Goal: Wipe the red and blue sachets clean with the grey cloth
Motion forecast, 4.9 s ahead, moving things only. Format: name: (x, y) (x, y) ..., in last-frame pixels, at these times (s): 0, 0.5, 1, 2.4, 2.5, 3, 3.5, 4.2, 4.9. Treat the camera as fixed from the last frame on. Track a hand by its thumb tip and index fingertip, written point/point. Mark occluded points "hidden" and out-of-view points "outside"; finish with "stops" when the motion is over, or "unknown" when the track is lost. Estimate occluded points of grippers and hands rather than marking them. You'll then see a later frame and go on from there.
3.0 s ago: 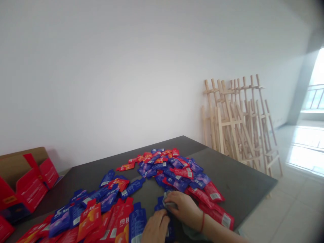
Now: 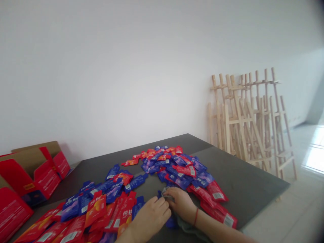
grey cloth: (184, 220) (176, 216) (188, 218) (184, 219) (174, 214) (176, 206) (172, 208) (171, 197) (186, 214)
blue sachet: (168, 216) (165, 216) (164, 220) (165, 220) (162, 220) hidden hidden hidden (137, 218)
blue sachet: hidden hidden hidden hidden hidden hidden hidden (158, 168) (171, 220)
left hand: (164, 214)/(168, 216) (166, 234)/(161, 198) (166, 238)/(155, 198) (163, 241)/(154, 197) (161, 240)/(153, 198) unknown
right hand: (168, 200)/(163, 199) (176, 230)/(168, 226) (167, 218)/(162, 216) (165, 214)/(160, 212) (173, 227)/(165, 225) (176, 209)/(171, 209) (173, 217)/(167, 212) (171, 199)/(166, 198) (171, 204)/(166, 201)

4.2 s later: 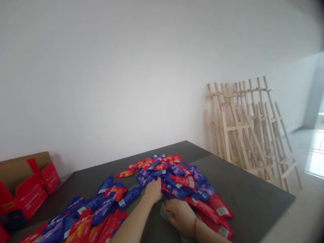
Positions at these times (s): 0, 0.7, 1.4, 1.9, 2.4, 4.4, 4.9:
grey cloth: (168, 215) (185, 236) (182, 238) outside outside (176, 242) (189, 236)
blue sachet: (154, 180) outside outside outside outside (161, 234) (160, 233)
left hand: (164, 192)/(162, 185) outside/(161, 226) outside/(168, 217) outside/(164, 220) outside/(158, 217) outside/(164, 235) outside/(161, 228)
right hand: (168, 217)/(163, 216) (168, 223)/(163, 220) outside/(157, 241) outside (164, 229)/(159, 227) outside outside

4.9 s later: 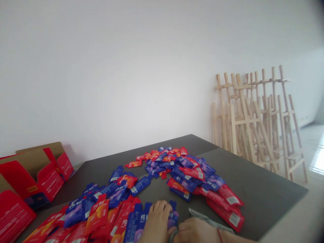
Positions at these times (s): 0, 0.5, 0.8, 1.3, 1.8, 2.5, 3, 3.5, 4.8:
grey cloth: (198, 219) (175, 201) (174, 201) (193, 212) (181, 218) (182, 220) (189, 219) (180, 207) (174, 210)
blue sachet: (141, 185) (141, 185) (145, 179) (163, 211) (172, 232) (174, 232) (175, 228) (138, 208) hidden
red sachet: (178, 188) (178, 188) (178, 188) (178, 188) (178, 188) (178, 188) (178, 188) (178, 188) (162, 193)
left hand: (167, 226)/(172, 212) (135, 211)/(138, 201) (141, 183)/(143, 183) (159, 208)/(154, 193) outside/(161, 210) outside/(162, 203) outside/(170, 207) (148, 226)/(152, 205) (155, 196)/(160, 194)
right hand: outside (173, 206)/(168, 204) (174, 207)/(168, 203) (172, 204)/(167, 202) (177, 223)/(170, 220) (175, 227)/(168, 227) (172, 203)/(168, 203) (174, 205)/(167, 201) (176, 216)/(169, 213)

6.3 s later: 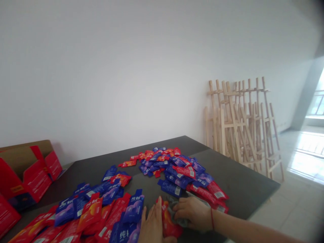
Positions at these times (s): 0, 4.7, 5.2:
grey cloth: (181, 217) hidden (163, 191)
pile of red and blue sachets: (177, 169) (167, 168) (171, 173)
left hand: (167, 242)/(159, 200) (161, 152)/(158, 151) unknown

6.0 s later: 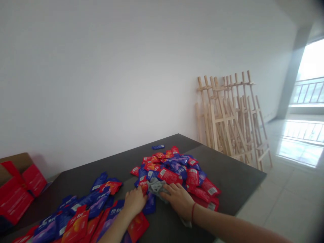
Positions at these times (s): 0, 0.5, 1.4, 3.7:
grey cloth: (159, 190) (168, 207) (171, 211) (181, 217)
red sachet: (144, 187) (150, 196) (158, 193) (166, 222)
left hand: (145, 195)/(141, 191) (148, 214)/(150, 203) (158, 206)/(156, 191) outside/(168, 229)
right hand: (167, 202)/(159, 196) (177, 215)/(165, 198) outside (171, 202)/(166, 197)

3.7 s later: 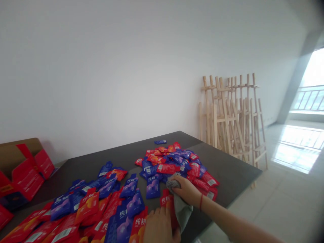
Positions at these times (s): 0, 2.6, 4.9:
grey cloth: (181, 205) (176, 201) (186, 211)
red sachet: (168, 206) (114, 202) (114, 212)
blue sachet: (153, 187) (153, 187) (167, 205)
left hand: (170, 229)/(169, 212) (138, 196)/(137, 192) (164, 227)/(165, 208)
right hand: (174, 189)/(169, 185) (173, 209)/(167, 199) (179, 208)/(173, 204)

